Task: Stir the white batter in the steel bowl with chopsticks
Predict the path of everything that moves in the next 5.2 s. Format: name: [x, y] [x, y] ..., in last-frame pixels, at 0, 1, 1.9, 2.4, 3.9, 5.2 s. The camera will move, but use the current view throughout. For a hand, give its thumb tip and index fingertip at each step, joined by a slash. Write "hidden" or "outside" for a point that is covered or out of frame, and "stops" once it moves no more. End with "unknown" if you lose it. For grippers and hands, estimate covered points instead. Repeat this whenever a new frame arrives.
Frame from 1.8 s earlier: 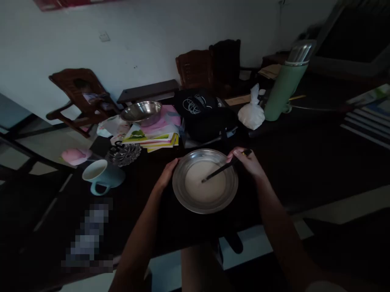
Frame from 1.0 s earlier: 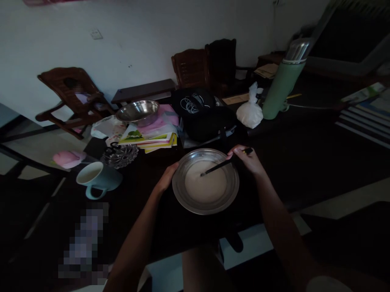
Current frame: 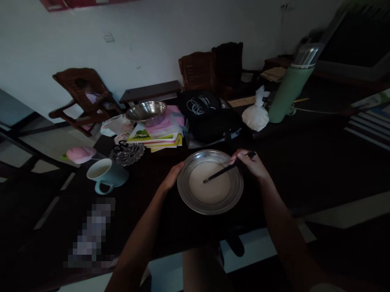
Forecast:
black chopsticks: [229, 168] [236, 167] [230, 166] [236, 164] [238, 166] [232, 162]
right hand: [238, 153]/[233, 161] [243, 148]/[237, 158] [239, 152]/[234, 160] [243, 147]/[237, 156] [244, 147]/[238, 157] [241, 149]/[235, 157]

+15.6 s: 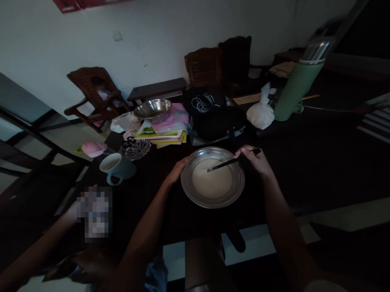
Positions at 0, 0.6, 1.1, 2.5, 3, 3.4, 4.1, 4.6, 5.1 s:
black chopsticks: [233, 161] [235, 164] [239, 161] [234, 161] [242, 161] [240, 164] [240, 164] [234, 163] [241, 163]
right hand: [241, 149]/[237, 156] [242, 148]/[238, 156] [246, 144]/[240, 153] [243, 147]/[238, 154] [248, 144]/[242, 153] [245, 146]/[240, 156] [246, 146]/[240, 155] [242, 149]/[237, 157] [247, 145]/[241, 155]

